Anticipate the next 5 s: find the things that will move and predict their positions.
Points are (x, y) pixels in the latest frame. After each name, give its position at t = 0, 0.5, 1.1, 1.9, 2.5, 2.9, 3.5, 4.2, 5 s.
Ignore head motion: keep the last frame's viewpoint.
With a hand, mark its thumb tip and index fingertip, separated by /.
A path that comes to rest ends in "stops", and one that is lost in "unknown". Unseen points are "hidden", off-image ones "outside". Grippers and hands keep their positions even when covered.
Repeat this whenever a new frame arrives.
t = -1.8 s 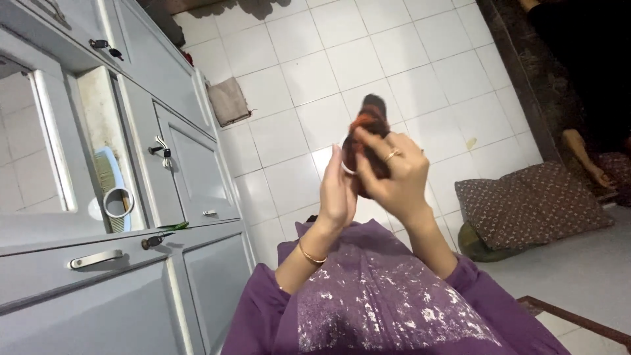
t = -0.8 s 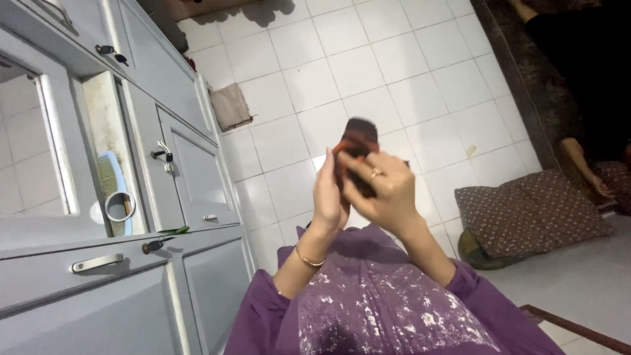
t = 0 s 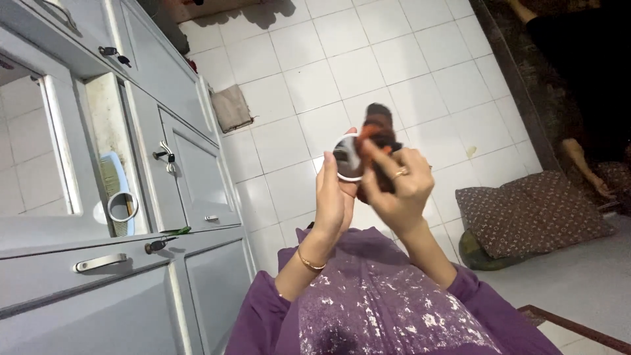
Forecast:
small round white-rimmed mirror: (349, 158) (346, 156) (343, 155) (339, 155) (342, 155) (348, 157) (343, 153) (335, 148) (333, 150)
orange and black patterned cloth: (378, 144) (360, 153) (363, 159) (349, 166) (364, 150) (360, 141) (362, 136) (348, 159) (346, 154)
left hand: (323, 152)/(351, 131) (328, 151)/(360, 144) (318, 147)/(349, 131) (314, 146)/(344, 129) (317, 151)/(347, 141) (323, 153)/(352, 142) (319, 151)/(350, 133) (309, 144)/(339, 125) (316, 150)/(352, 143)
right hand: (370, 165)/(368, 142) (351, 181)/(345, 161) (362, 181)/(356, 166) (348, 188)/(341, 173) (364, 166)/(355, 148) (359, 163)/(350, 139) (355, 158)/(351, 131) (351, 183)/(341, 169) (338, 189)/(329, 161)

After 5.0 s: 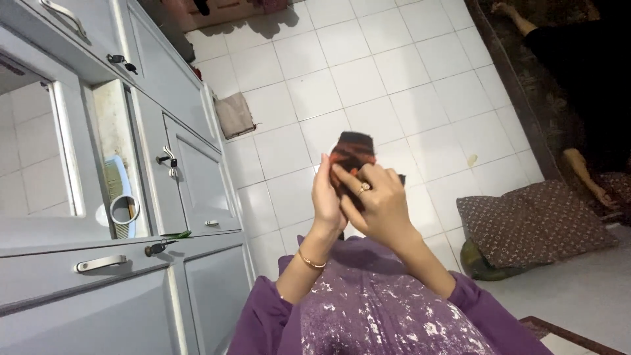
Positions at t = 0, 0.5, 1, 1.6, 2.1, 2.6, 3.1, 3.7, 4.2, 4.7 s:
small round white-rimmed mirror: (340, 157) (339, 159) (341, 162) (350, 161) (349, 167) (347, 162) (344, 165) (342, 167) (353, 159) (358, 168)
orange and black patterned cloth: (353, 163) (352, 172) (366, 172) (375, 151) (371, 170) (371, 182) (362, 168) (354, 175) (370, 187) (375, 185)
left hand: (323, 156)/(359, 152) (313, 157)/(341, 137) (315, 157)/(345, 139) (325, 156)/(355, 144) (321, 157)/(353, 144) (326, 154)/(345, 142) (325, 155)/(362, 149) (316, 150)/(354, 136) (345, 156)/(344, 145) (344, 152)/(367, 141)
right hand: (342, 196)/(335, 168) (357, 198)/(346, 180) (370, 190)/(360, 174) (371, 171)/(364, 149) (374, 156)/(375, 139) (384, 172)/(386, 152) (352, 182)/(355, 162) (341, 195)/(340, 176) (369, 172)/(379, 146) (370, 160)/(375, 142)

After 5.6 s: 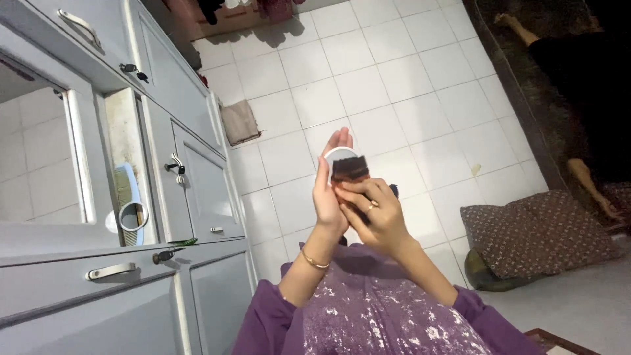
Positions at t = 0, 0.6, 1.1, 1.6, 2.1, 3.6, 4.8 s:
small round white-rimmed mirror: (342, 167) (348, 170) (345, 175) (338, 178) (349, 182) (354, 179) (351, 175)
orange and black patterned cloth: (352, 177) (365, 171) (377, 203) (373, 183) (378, 199) (367, 172) (373, 190)
left hand: (317, 156)/(338, 131) (326, 156)/(349, 133) (364, 168)/(359, 160) (359, 165)/(349, 165) (371, 173)/(365, 170) (332, 161)/(362, 149) (326, 157)/(356, 138)
right hand: (344, 206)/(341, 190) (368, 188)/(363, 174) (391, 172)/(383, 168) (366, 190)/(380, 171) (375, 196)/(374, 178) (357, 191)/(351, 175) (367, 197)/(370, 185)

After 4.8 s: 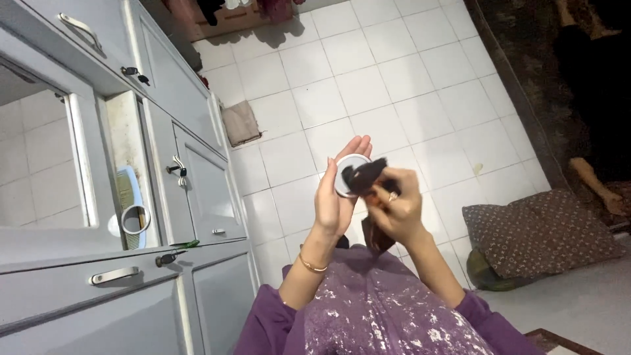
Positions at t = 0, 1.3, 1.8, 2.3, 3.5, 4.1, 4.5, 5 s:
orange and black patterned cloth: (374, 191) (366, 206) (368, 207) (362, 201) (363, 174) (356, 160) (360, 157) (359, 162)
left hand: (327, 157)/(358, 138) (327, 153)/(359, 136) (325, 156)/(354, 138) (322, 154)/(350, 136) (325, 155)/(355, 134) (339, 161)/(362, 141) stops
right hand: (368, 199)/(371, 186) (357, 212)/(352, 195) (363, 208)/(359, 197) (365, 202)/(360, 184) (362, 193)/(350, 170) (349, 182)/(350, 170) (361, 178)/(355, 162) (355, 189)/(348, 170)

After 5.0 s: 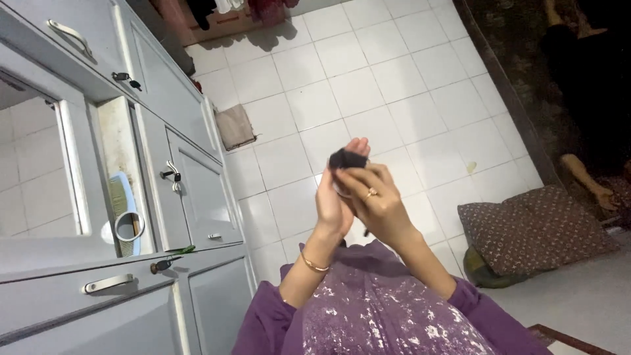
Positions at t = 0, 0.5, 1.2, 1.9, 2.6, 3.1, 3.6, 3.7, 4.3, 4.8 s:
small round white-rimmed mirror: (348, 180) (351, 172) (347, 180) (345, 170) (347, 179) (344, 177) (329, 168) (337, 172) (347, 172) (346, 171)
orange and black patterned cloth: (350, 165) (353, 177) (361, 189) (349, 180) (365, 179) (357, 174) (349, 190) (357, 177) (362, 158) (362, 162)
left hand: (329, 159)/(357, 141) (328, 156)/(357, 137) (325, 160)/(352, 141) (321, 156)/(348, 135) (326, 162)/(353, 143) (322, 159)/(349, 139) (303, 153)/(328, 130) (314, 154)/(341, 132) (329, 150)/(356, 131) (325, 149)/(352, 131)
right hand: (347, 192)/(340, 172) (353, 200)/(340, 184) (362, 183)/(353, 166) (347, 204)/(336, 188) (367, 184)/(359, 174) (358, 187)/(346, 173) (355, 192)/(339, 177) (361, 181)/(346, 162) (364, 172)/(349, 150) (367, 171)/(355, 151)

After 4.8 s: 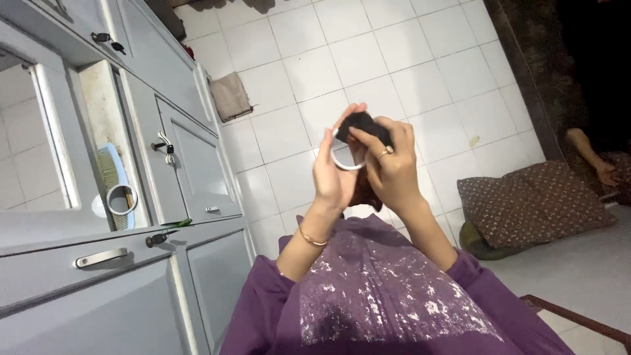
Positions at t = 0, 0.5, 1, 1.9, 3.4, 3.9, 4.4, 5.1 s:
small round white-rimmed mirror: (348, 150) (354, 158) (355, 159) (344, 156) (346, 159) (364, 169) (361, 158) (350, 141)
orange and black patterned cloth: (365, 140) (366, 140) (366, 143) (359, 138) (359, 161) (380, 157) (383, 148) (358, 166)
left hand: (325, 127)/(354, 107) (336, 134)/(366, 115) (341, 136)/(368, 116) (326, 133)/(355, 113) (335, 142)/(355, 114) (350, 144)/(360, 133) (344, 143)/(359, 123) (326, 135)/(351, 109)
right hand: (370, 150)/(357, 129) (363, 155)/(354, 133) (359, 157)/(353, 139) (360, 152)/(348, 132) (362, 173)/(351, 157) (378, 164)/(369, 148) (383, 160)/(375, 135) (360, 178)/(344, 165)

